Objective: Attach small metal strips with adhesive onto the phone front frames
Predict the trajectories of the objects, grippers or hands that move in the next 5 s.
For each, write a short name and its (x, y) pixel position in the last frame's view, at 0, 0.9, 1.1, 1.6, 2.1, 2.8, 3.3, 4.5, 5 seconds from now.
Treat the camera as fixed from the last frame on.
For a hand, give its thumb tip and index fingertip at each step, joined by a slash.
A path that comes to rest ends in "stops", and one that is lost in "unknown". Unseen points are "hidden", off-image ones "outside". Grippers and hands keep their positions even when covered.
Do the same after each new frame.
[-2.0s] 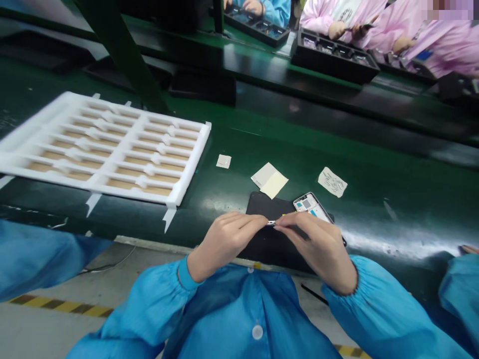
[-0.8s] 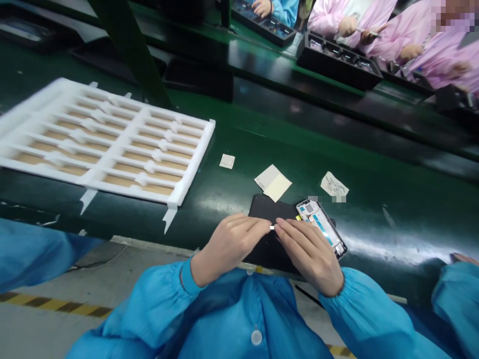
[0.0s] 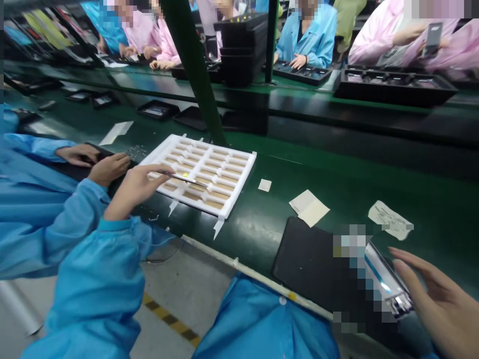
phone front frame: (178, 178) (167, 172) (164, 170) (164, 170) (164, 170) hidden hidden hidden hidden
phone front frame: (382, 277) (372, 265) (380, 267) (284, 228) (284, 254) (284, 248) (286, 248) (321, 263) (322, 262)
right hand: (396, 259)/(392, 256) (359, 271)/(385, 253) (364, 268)/(395, 252) (308, 230)/(317, 209) (307, 217)/(301, 200) (305, 210)/(302, 212) (311, 203)/(313, 206) (340, 275)/(337, 268) (347, 275)/(339, 266)

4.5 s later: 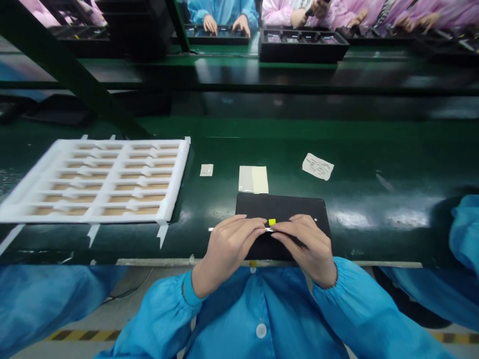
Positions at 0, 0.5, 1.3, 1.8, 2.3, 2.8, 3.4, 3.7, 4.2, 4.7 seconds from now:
phone front frame: (262, 229) (263, 228) (263, 227) (260, 225) (237, 224) (232, 224) (227, 218) (255, 215) (253, 221) (241, 224)
left hand: (259, 229)/(265, 227) (260, 231)/(263, 229) (263, 231)/(264, 228) (254, 233)/(265, 226) (243, 206)/(247, 207) (240, 206)/(244, 208) (231, 204)/(235, 203) (252, 216)/(261, 213) (240, 227)/(254, 219) (238, 229)/(246, 224)
right hand: (278, 233)/(272, 229) (285, 230)/(274, 227) (284, 234)/(269, 231) (281, 232)/(270, 226) (243, 184)/(242, 189) (242, 184)/(240, 189) (292, 220)/(289, 221) (290, 219)/(288, 220) (280, 223)/(280, 224) (256, 223)/(250, 222)

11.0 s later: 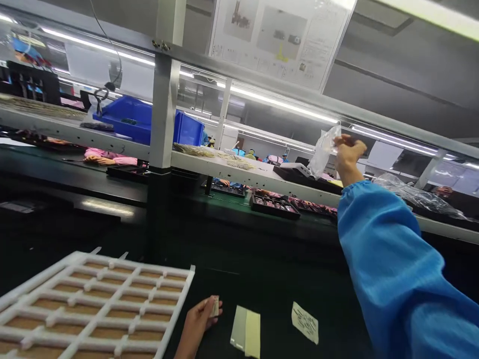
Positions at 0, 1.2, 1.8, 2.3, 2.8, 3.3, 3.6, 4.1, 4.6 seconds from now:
small square sheet with metal strips: (214, 306) outside outside outside outside stops
left hand: (216, 295)/(218, 299) outside outside outside outside outside outside outside outside

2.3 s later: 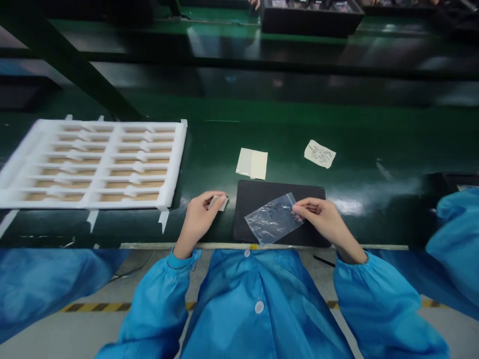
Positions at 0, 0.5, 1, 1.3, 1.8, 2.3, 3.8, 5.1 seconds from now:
clear plastic zip bag: (274, 219) (276, 221) (276, 223) (277, 229) (273, 229) (274, 225) (269, 219) (271, 220)
left hand: (226, 197)/(225, 195) (269, 218)/(269, 194) (274, 219)/(273, 214) (273, 220)/(269, 216) (272, 219)/(269, 215) (265, 214)/(269, 207) (264, 215)/(249, 186) (272, 215)/(271, 212)
right hand: (292, 208)/(293, 210) (292, 213)/(295, 209) (288, 218)/(298, 213) (292, 223)/(290, 209) (291, 220)/(290, 213) (294, 219)/(298, 212) (289, 226)/(272, 218) (280, 220)/(272, 209)

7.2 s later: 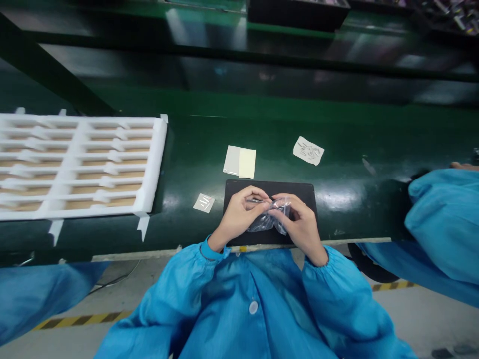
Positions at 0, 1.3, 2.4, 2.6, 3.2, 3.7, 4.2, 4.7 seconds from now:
left hand: (272, 204)/(267, 199) (270, 206)/(268, 196) (265, 207)/(261, 194) (263, 203)/(257, 193) stops
right hand: (272, 212)/(273, 207) (280, 209)/(278, 206) (293, 201)/(288, 203) (300, 198)/(296, 197) (353, 187)/(353, 183) (402, 209)/(394, 192) (406, 213)/(397, 196) (400, 212)/(399, 196)

